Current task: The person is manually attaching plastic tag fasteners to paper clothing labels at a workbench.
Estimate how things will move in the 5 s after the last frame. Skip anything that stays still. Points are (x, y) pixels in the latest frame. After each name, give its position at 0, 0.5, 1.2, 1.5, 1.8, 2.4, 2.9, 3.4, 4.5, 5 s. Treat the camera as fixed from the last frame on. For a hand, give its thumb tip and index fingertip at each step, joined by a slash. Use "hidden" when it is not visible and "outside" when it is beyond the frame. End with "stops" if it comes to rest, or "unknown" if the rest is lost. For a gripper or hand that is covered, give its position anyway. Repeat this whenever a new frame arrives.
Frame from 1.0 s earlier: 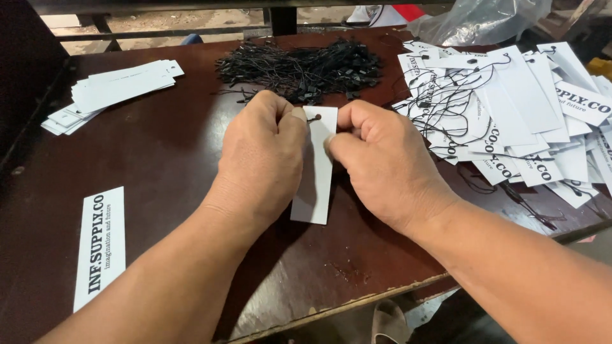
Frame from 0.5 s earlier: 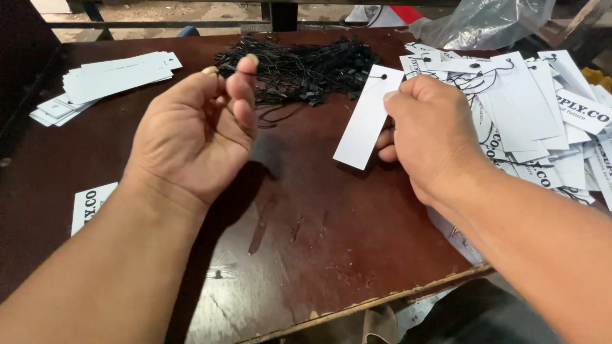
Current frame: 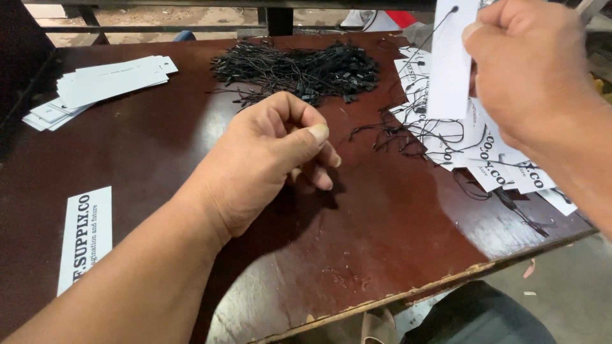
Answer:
white paper tag with black string: (451, 59) (509, 100) stops
black string tag fastener: hidden hidden hidden hidden (298, 101) (317, 84) (315, 95) (319, 85) (346, 73) (360, 60)
left hand: (322, 129)/(316, 135) (301, 103)/(286, 103) (272, 107)/(271, 114) (271, 110)/(270, 115) (269, 107)/(268, 114) (274, 114)/(273, 120) (281, 116)/(278, 122) (293, 108)/(302, 95) (302, 81)/(301, 80) (299, 85)/(307, 83)
right hand: (474, 35)/(478, 50) (507, 24)/(512, 40) (332, 104)/(318, 88) (310, 95)/(307, 96) (307, 98)/(307, 102) (333, 81)/(320, 75) (327, 98)/(323, 91) (341, 98)/(328, 87) (382, 74)/(372, 67) (404, 52)/(402, 37)

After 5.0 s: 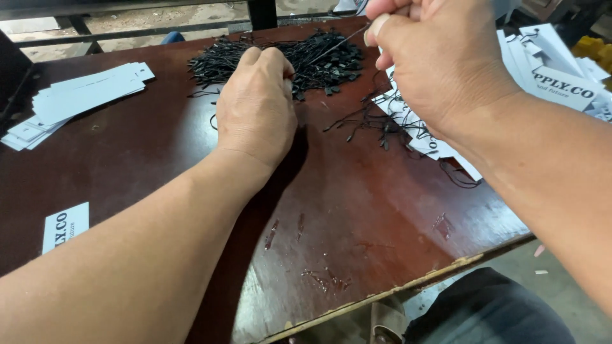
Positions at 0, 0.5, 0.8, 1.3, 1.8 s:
black string tag fastener: (331, 50) (343, 53) (355, 35) (381, 45) (355, 112)
left hand: (275, 80)/(283, 78) (263, 78)/(279, 73) (267, 58)/(282, 63) (227, 77)/(230, 86) (247, 102)/(267, 91)
right hand: (376, 37)/(372, 21) (389, 46)/(387, 36) (404, 28)/(402, 18) (429, 51)/(428, 40) (371, 113)/(354, 105)

